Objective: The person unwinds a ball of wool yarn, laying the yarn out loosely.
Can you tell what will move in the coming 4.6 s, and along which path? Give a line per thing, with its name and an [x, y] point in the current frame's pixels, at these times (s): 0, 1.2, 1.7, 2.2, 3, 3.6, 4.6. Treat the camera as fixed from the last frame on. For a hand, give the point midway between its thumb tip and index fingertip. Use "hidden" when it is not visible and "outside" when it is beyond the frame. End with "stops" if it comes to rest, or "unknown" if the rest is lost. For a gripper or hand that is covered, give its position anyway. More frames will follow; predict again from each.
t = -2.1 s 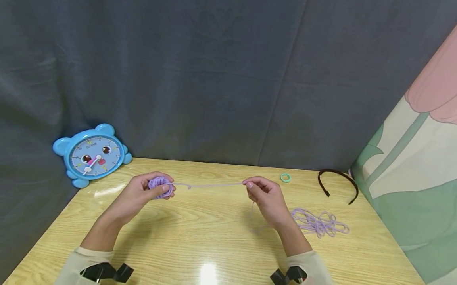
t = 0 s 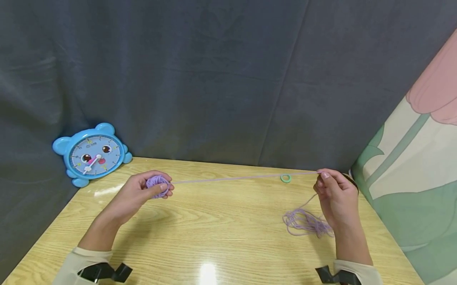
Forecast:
ball of purple yarn: [158, 187] [157, 187] [156, 187] [156, 187] [152, 185] [146, 181] [153, 185]
left hand: [174, 183] [174, 182] [173, 182] [171, 181] [167, 180] [161, 175] [168, 179]
right hand: [326, 174] [355, 174] [369, 175] [379, 177] [397, 181] [405, 184] [343, 168]

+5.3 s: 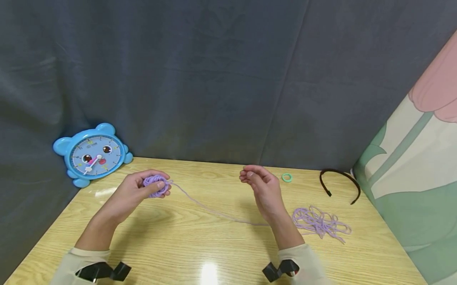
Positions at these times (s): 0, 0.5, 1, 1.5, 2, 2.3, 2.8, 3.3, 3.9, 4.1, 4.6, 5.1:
right hand: [251, 171] [210, 183] [196, 198] [210, 197] [228, 191] [240, 189] [257, 187] [273, 182] [295, 176] [300, 175] [308, 173] [313, 172]

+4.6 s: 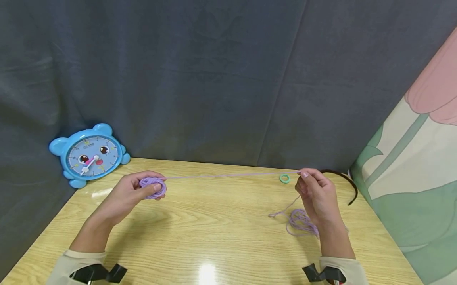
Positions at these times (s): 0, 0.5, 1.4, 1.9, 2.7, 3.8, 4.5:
ball of purple yarn: [154, 188] [154, 187] [155, 187] [154, 187] [153, 187] [149, 182] [142, 173]
left hand: [169, 183] [166, 180] [166, 181] [165, 181] [165, 184] [159, 178] [149, 167]
right hand: [306, 174] [311, 173] [338, 178] [355, 178] [372, 180] [384, 182] [390, 184]

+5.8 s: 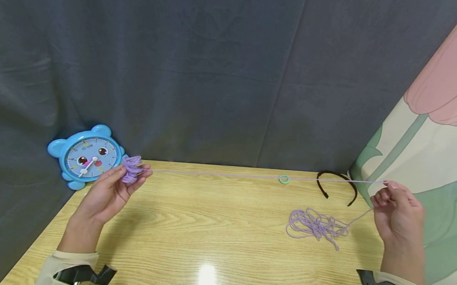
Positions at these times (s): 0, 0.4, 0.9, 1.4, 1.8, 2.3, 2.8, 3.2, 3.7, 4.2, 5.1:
ball of purple yarn: [131, 169] [137, 180] [137, 181] [148, 185] [154, 187] [155, 187] [158, 189] [158, 189] [157, 190] stops
left hand: [138, 164] [145, 175] [143, 174] [154, 179] [160, 182] stops
right hand: [392, 185] [398, 187] [396, 185] [354, 176] [278, 178] [220, 188] [184, 196] [187, 200] [213, 190] [244, 185] [281, 183]

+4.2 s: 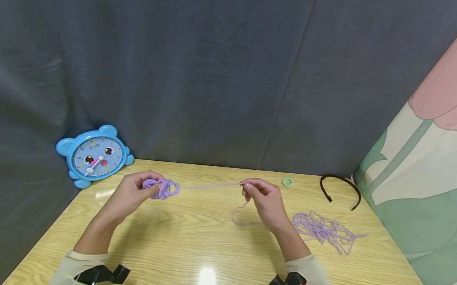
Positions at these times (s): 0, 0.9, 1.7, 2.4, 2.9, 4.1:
ball of purple yarn: [161, 188] [160, 188] [160, 189] [157, 188] [154, 187] [151, 186]
right hand: [248, 186] [285, 185] [318, 179] [352, 176] [376, 178] [394, 183]

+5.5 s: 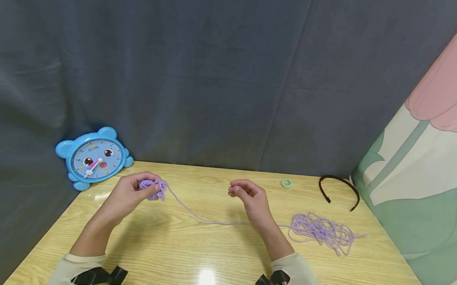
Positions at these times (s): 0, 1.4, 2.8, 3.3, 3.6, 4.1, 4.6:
right hand: [236, 187] [215, 199] [270, 185] [285, 180] [299, 176] [327, 174] [358, 178]

